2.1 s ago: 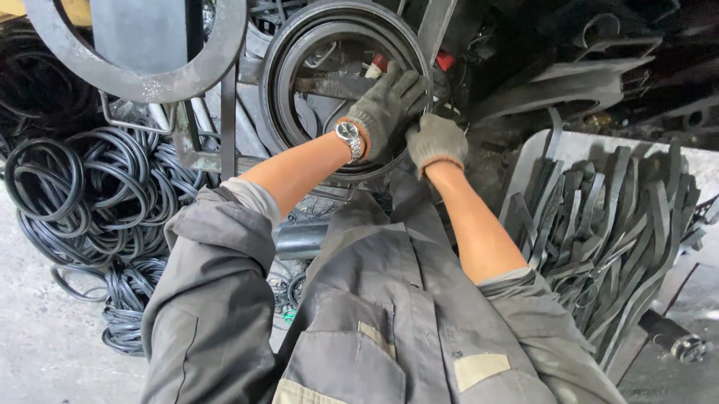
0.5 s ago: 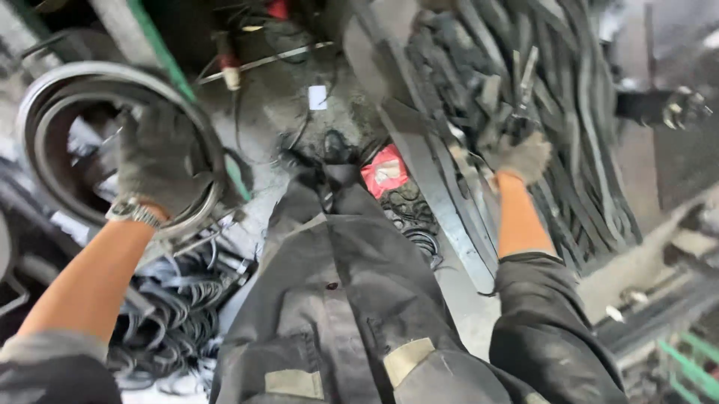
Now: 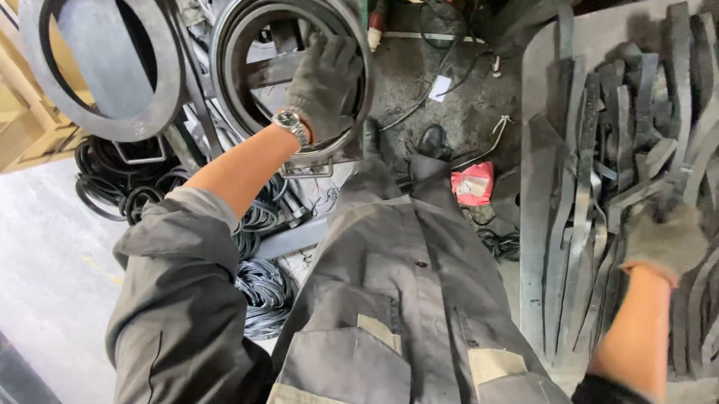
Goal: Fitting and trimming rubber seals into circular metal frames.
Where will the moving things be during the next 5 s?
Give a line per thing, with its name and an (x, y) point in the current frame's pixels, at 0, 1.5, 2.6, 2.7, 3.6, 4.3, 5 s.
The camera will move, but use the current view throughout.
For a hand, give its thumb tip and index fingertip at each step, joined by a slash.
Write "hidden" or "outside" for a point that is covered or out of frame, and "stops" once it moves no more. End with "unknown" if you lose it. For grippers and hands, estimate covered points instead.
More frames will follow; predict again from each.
metal scissors: (671, 202) (416, 137) (411, 164) (411, 161) (414, 144) stops
left hand: (354, 122)/(359, 53) (354, 126)/(356, 91) (352, 120)/(358, 99) (354, 120)/(359, 100) (354, 125)/(360, 96) outside (313, 14)/outside
right hand: (643, 207)/(659, 210) (428, 171)/(453, 149) (413, 181)/(431, 172) (414, 176)/(426, 171) (425, 170)/(448, 155) (419, 169)/(448, 154) (420, 163)/(446, 156)

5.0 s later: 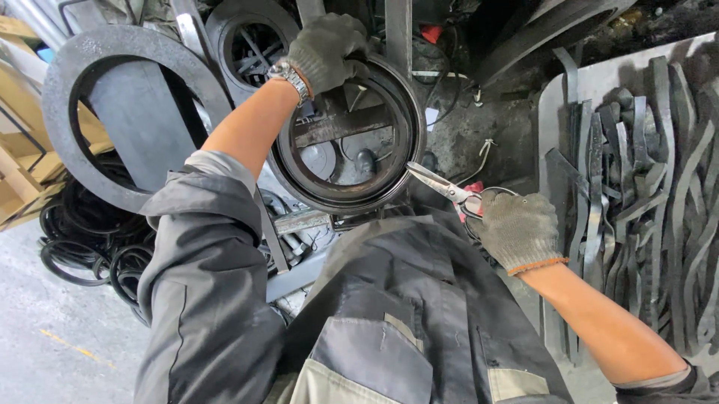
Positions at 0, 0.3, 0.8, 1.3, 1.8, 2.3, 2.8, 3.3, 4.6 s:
metal scissors: (458, 195) (457, 193) (454, 189) (448, 185) (452, 178) (414, 181) (517, 198) (602, 301) (602, 301)
left hand: (364, 69)/(366, 48) (369, 70)/(369, 57) (392, 79)/(392, 49) (392, 84)/(393, 52) (298, 132)/(266, 121) (335, 158)/(285, 154) (305, 184)/(318, 167) (384, 221)/(368, 206) (486, 316)/(467, 269)
right hand: (466, 217)/(492, 212) (463, 216)/(493, 211) (462, 220)/(489, 213) (459, 215)/(486, 203) (464, 206)/(495, 191) (428, 197)/(461, 186) (512, 229)/(534, 214) (584, 239)/(598, 235) (692, 321)/(698, 303)

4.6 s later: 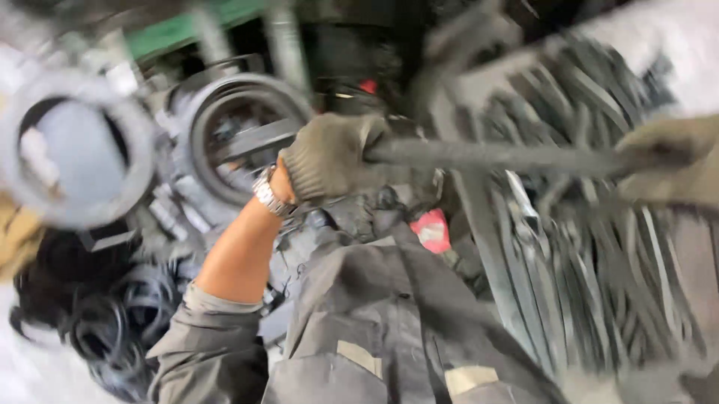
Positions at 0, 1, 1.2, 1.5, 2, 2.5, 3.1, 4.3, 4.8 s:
long dark gray rubber strip: (506, 157) (273, 59) (268, 44) (260, 37) (267, 33) (284, 40) (295, 31) (271, 36) (354, 45)
left hand: (400, 167)/(384, 135) (219, 146)/(241, 153) (222, 143)/(225, 142) (220, 137)/(221, 138) (245, 149)/(228, 143) (292, 69)/(279, 63) (294, 69)/(287, 53) (250, 157)/(239, 149) (265, 140)/(265, 159)
right hand: (624, 200)/(629, 185) (391, 99)/(389, 116) (383, 110)/(383, 125) (376, 105)/(378, 125) (395, 120)/(395, 114) (391, 131)/(396, 126) (384, 118)/(386, 115) (388, 114)/(393, 101) (381, 107)/(388, 117)

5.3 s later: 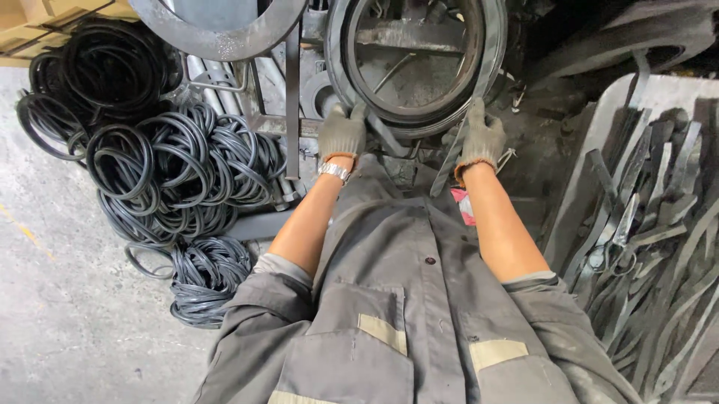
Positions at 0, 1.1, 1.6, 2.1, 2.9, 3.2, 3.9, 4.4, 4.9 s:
long dark gray rubber strip: (494, 22) (508, 25) (508, 17) (512, 38) (385, 10) (384, 16) (553, 53) (527, 45) (520, 49)
left hand: (362, 103)/(346, 114) (402, 161)/(411, 137) (489, 8)/outside (517, 15)/(500, 15) (491, 102)/(511, 101) (487, 99)/(524, 97) (412, 144)/(424, 126) (416, 123)/(419, 116) (407, 131)/(410, 116)
right hand: (478, 98)/(471, 111) (479, 115)/(477, 121) (502, 123)/(507, 123) (481, 134)/(478, 136) (459, 141)/(448, 148) (460, 128)/(451, 148) (457, 121)/(439, 134) (441, 120)/(449, 143) (447, 114)/(453, 135)

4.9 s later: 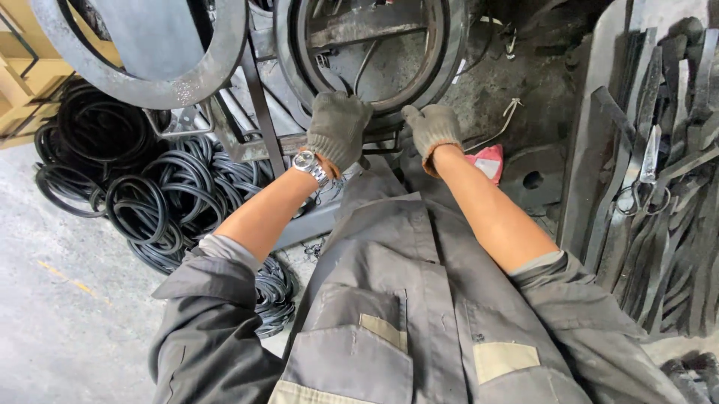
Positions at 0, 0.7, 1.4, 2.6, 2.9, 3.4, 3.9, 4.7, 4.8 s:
metal scissors: (647, 176) (647, 176) (647, 176) (608, 233) (426, 200) (403, 194) (393, 173) (397, 181) (399, 182)
long dark gray rubber strip: (457, 28) (461, 24) (450, 32) (515, 48) (523, 50) (501, 58) stops
left hand: (361, 137)/(360, 123) (352, 121)/(350, 108) (332, 117)/(332, 118) (358, 141)/(382, 110) (384, 135)/(386, 114) (375, 133)/(377, 116) stops
right hand: (404, 109)/(419, 127) (397, 105)/(406, 123) (390, 115)/(400, 127) (583, 238)/(581, 235) (433, 241)/(441, 232) (400, 231)/(402, 231) (383, 202)/(398, 212) (388, 212)/(403, 218) (390, 215)/(400, 216)

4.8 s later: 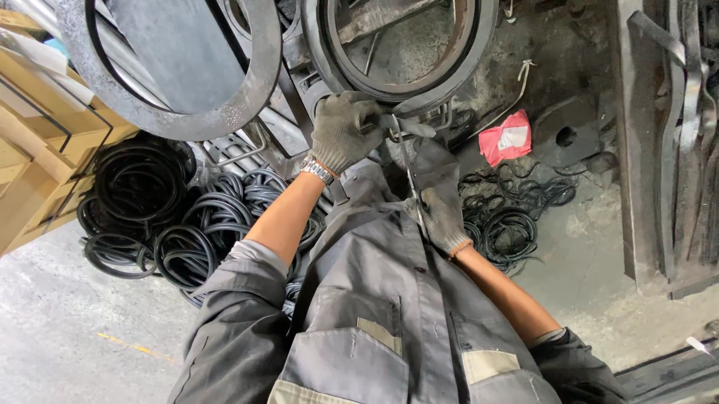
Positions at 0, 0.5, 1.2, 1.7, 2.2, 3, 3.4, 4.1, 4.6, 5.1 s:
metal scissors: (409, 174) (408, 176) (402, 162) (403, 161) (408, 180) (499, 153) outside (427, 175) (424, 161) (416, 163)
long dark gray rubber strip: (485, 28) (486, 33) (484, 35) (475, 32) (468, 39) outside outside outside (410, 19) (419, 10)
left hand: (380, 128)/(378, 114) (380, 127)/(377, 115) (383, 129)/(375, 115) (382, 129)/(375, 116) (395, 114)/(406, 97) (451, 208)/(453, 180) (393, 186)/(387, 175) (338, 138)/(322, 110) (319, 109)/(324, 94) (335, 105)/(331, 90)
right hand: (408, 207)/(418, 206) (403, 210)/(418, 208) (398, 193)/(401, 189) (394, 186)/(411, 185) (404, 188)/(415, 192) (458, 184)/(460, 186) outside/(679, 135) (433, 197)/(447, 184) (431, 182)/(448, 186) (434, 173)/(438, 187)

